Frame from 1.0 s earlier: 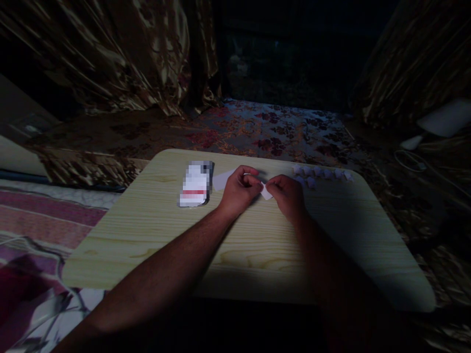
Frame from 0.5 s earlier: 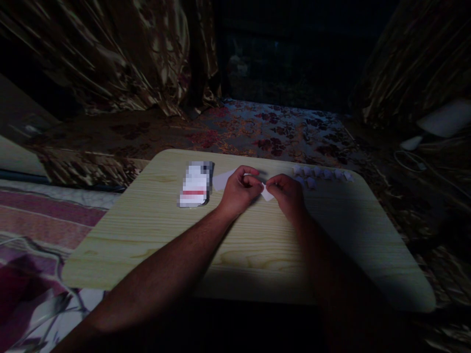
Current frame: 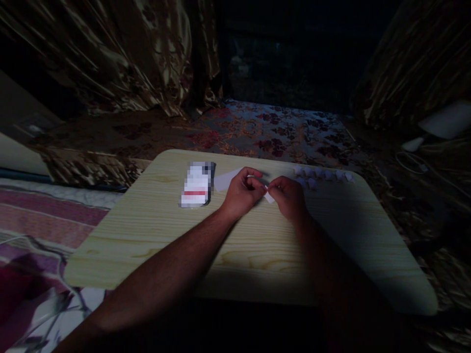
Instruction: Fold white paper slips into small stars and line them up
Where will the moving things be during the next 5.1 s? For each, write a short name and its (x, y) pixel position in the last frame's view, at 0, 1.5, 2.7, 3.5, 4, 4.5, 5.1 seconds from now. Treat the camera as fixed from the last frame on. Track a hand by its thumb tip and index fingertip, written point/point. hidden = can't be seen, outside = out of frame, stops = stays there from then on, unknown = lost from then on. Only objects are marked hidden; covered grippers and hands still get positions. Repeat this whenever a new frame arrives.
small white folded paper: (269, 196) (266, 193) (266, 192) (264, 194) (263, 179) (261, 187) (264, 185)
left hand: (268, 191)/(261, 177) (267, 187)/(262, 188) (267, 186)/(263, 186) (267, 187)/(263, 188) (262, 181)/(255, 177) (264, 185)/(263, 176) (263, 188)/(260, 177)

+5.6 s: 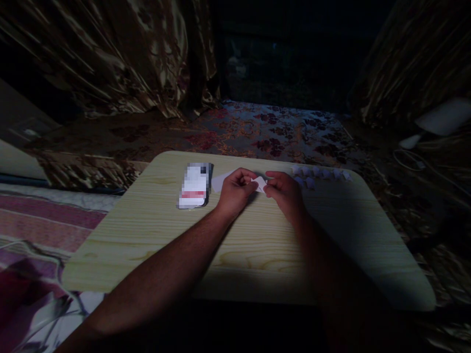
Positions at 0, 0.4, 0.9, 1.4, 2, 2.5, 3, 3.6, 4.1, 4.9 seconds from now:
right hand: (263, 188)/(264, 177) (266, 186)/(266, 184) stops

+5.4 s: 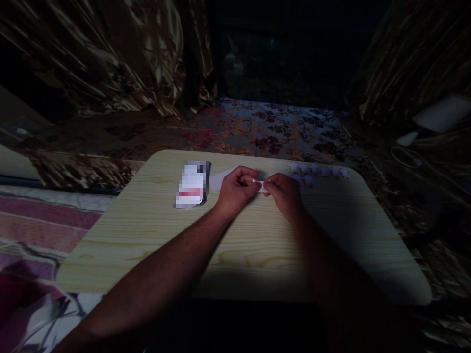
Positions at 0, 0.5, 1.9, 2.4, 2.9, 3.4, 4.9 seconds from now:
left hand: (262, 184)/(256, 177) (262, 185)/(255, 174) (261, 184)/(255, 175) (263, 186)/(259, 180) (265, 187)/(261, 187) (265, 189)/(261, 188) (256, 180)/(253, 182)

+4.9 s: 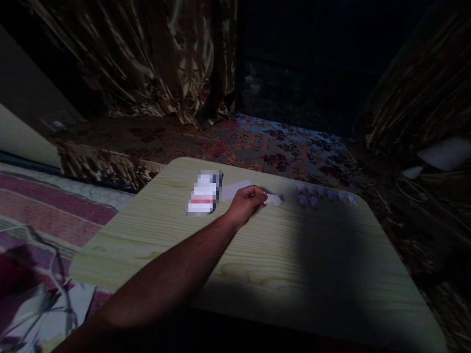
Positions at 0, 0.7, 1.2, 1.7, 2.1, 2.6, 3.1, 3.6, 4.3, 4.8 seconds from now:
left hand: (269, 197)/(265, 198) (269, 196)/(265, 197) (268, 195)/(265, 196) (270, 195)/(267, 194) (270, 196)/(268, 191) (276, 202)/(273, 188) (273, 200)/(269, 191) stops

